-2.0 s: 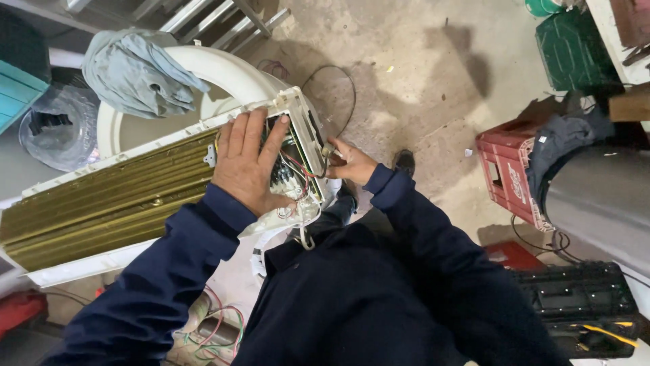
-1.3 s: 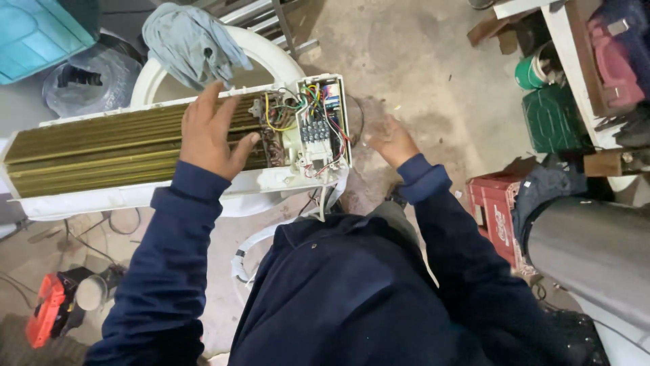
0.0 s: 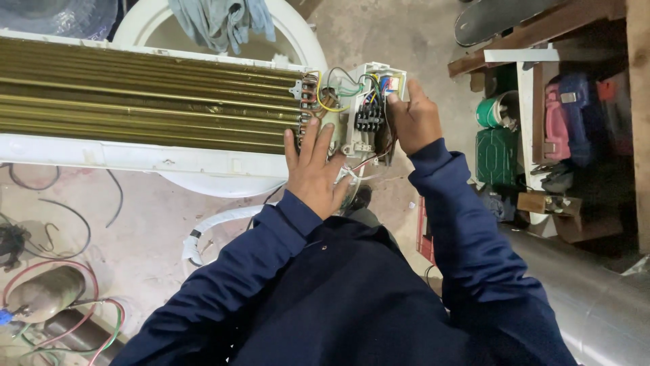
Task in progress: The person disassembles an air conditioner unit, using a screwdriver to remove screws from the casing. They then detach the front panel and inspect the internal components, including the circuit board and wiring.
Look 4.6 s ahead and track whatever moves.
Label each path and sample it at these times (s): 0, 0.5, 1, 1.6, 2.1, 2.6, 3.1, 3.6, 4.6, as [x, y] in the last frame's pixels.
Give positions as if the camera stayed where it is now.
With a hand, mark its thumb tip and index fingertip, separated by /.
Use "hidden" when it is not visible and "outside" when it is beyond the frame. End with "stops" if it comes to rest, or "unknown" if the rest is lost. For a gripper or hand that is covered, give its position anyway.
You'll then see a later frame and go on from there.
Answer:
left hand: [349, 176]/[340, 154] [328, 167]/[337, 157] [333, 144]/[338, 135] [327, 178]/[330, 169] [330, 186]/[336, 174] [337, 186]/[338, 173] [335, 170]/[341, 159] [349, 180]/[350, 169] [333, 141]/[337, 128]
right hand: [393, 96]/[399, 89] [387, 105]/[404, 98] [384, 114]/[396, 114] [394, 109]/[387, 73] [394, 108]/[396, 70] [393, 108]/[388, 72] [392, 109]/[392, 73] [389, 108]/[391, 76] [386, 107]/[390, 76]

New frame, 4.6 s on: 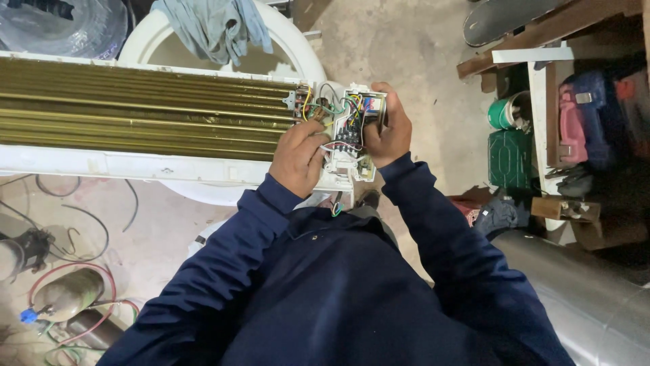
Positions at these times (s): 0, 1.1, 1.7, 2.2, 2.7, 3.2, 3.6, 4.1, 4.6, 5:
air conditioner indoor unit: [168, 118] [169, 97] [176, 99] [174, 103] [168, 105] [168, 110] [178, 108] [187, 109] [191, 109] [198, 109]
white electrical control box with wiring: [357, 130] [356, 123] [355, 110] [356, 123] [355, 127] [357, 124] [360, 122] [364, 121] [364, 122] [357, 128]
left hand: [322, 152]/[326, 140] [325, 182]/[329, 169] [328, 188]/[333, 177] [334, 189]/[318, 163] [330, 187]/[327, 170] [338, 196]/[339, 171] [338, 179]/[344, 166] [353, 173]/[345, 174] [339, 192]/[343, 173] [332, 192]/[347, 161]
right hand: [377, 117]/[378, 87] [387, 114]/[382, 85] [382, 102]/[384, 58] [379, 100]/[372, 79] [381, 103]/[370, 80] [383, 102]/[370, 77] [401, 115]/[401, 78] [370, 184]/[401, 158] [353, 202]/[382, 176] [366, 194]/[375, 181]

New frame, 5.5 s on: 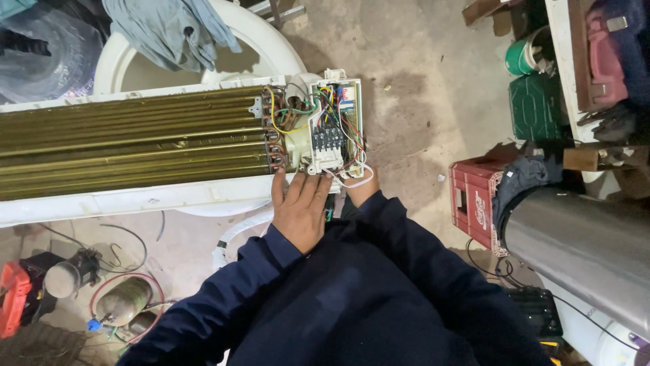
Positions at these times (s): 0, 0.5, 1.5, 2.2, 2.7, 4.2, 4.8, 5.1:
air conditioner indoor unit: [152, 147] [149, 148] [147, 125] [191, 54] [208, 65] [154, 139] [129, 148] [135, 153]
white electrical control box with wiring: [336, 127] [334, 127] [334, 127] [334, 103] [323, 137] [334, 122] [338, 118] [338, 116]
left hand: [320, 204]/[326, 172] [317, 214]/[324, 184] [323, 142]/[282, 77] [339, 97]/[322, 52] [324, 122]/[293, 53] [269, 162]/[230, 102] [268, 166]/[240, 109] [266, 168]/[232, 116]
right hand: [338, 171]/[338, 165] [352, 187]/[372, 158] [366, 195]/[383, 142] [360, 140]/[356, 112] [357, 141]/[354, 97] [355, 152]/[353, 106] [355, 140]/[359, 120] [368, 135]/[388, 100]

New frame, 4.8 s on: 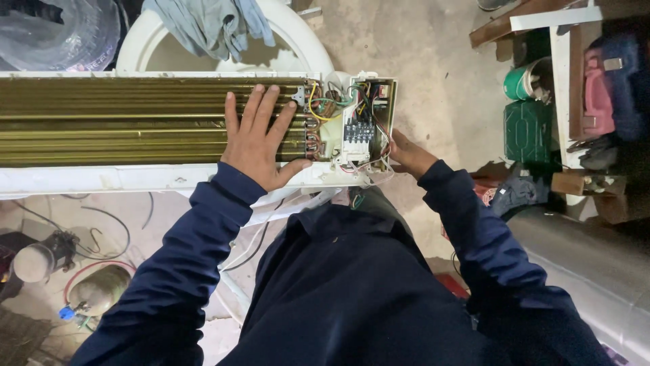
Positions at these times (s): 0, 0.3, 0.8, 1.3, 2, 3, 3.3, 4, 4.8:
air conditioner indoor unit: [178, 130] [184, 136] [179, 127] [186, 129] [184, 129] [188, 126] [186, 120] [184, 131] [164, 127]
left hand: [312, 164]/[291, 104] [310, 165]/[282, 110] [350, 217]/[349, 187] [364, 215]/[357, 170] [318, 195]/[286, 146] [324, 188]/[289, 140] [331, 192]/[296, 121] [336, 193]/[295, 122] [342, 186]/[301, 122]
right hand: [387, 147]/[384, 128] [398, 144]/[417, 112] [368, 73]/[377, 57] [369, 74]/[377, 69] [373, 62]/[372, 75] [377, 66]/[371, 73] [372, 75]/[374, 67] [368, 76]/[371, 75] [363, 80]/[356, 76]

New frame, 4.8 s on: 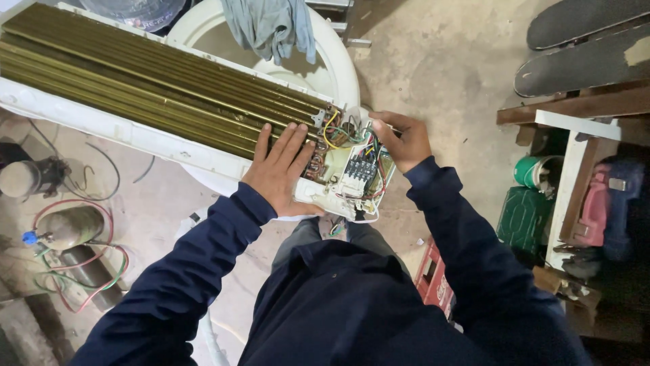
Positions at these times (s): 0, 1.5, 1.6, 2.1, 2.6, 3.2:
right hand: [376, 125]/[371, 118] outside outside outside outside outside

